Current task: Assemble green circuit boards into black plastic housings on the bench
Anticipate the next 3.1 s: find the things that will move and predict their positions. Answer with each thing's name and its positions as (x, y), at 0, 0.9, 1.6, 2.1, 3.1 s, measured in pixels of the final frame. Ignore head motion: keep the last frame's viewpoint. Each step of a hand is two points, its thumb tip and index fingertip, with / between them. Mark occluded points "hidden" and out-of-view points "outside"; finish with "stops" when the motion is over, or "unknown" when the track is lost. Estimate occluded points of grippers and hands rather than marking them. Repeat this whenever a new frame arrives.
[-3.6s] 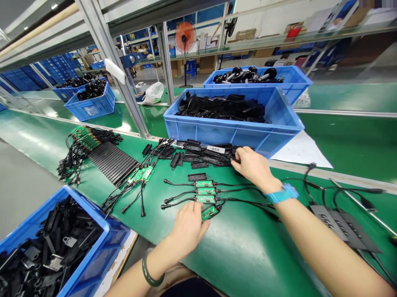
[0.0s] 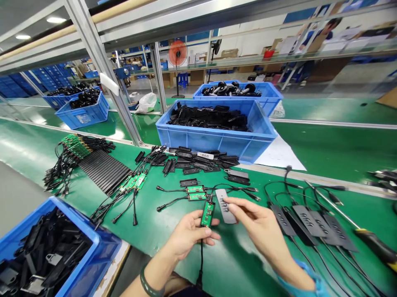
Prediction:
green circuit board with cables: (207, 214) (214, 219) (242, 224) hidden hidden
black plastic housing cover: (226, 206) (217, 220) (242, 223) hidden hidden
green circuit board with cables: (197, 196) (197, 196) (197, 196) (199, 201) (208, 210)
left hand: (217, 233)/(214, 216) (228, 241)/(225, 221) (228, 244)/(224, 216) (196, 210)/(195, 200) (220, 230)/(217, 215)
right hand: (228, 204)/(222, 197) (219, 216)/(221, 209) (254, 206)/(242, 202) (267, 180)/(276, 188) (225, 209)/(218, 199)

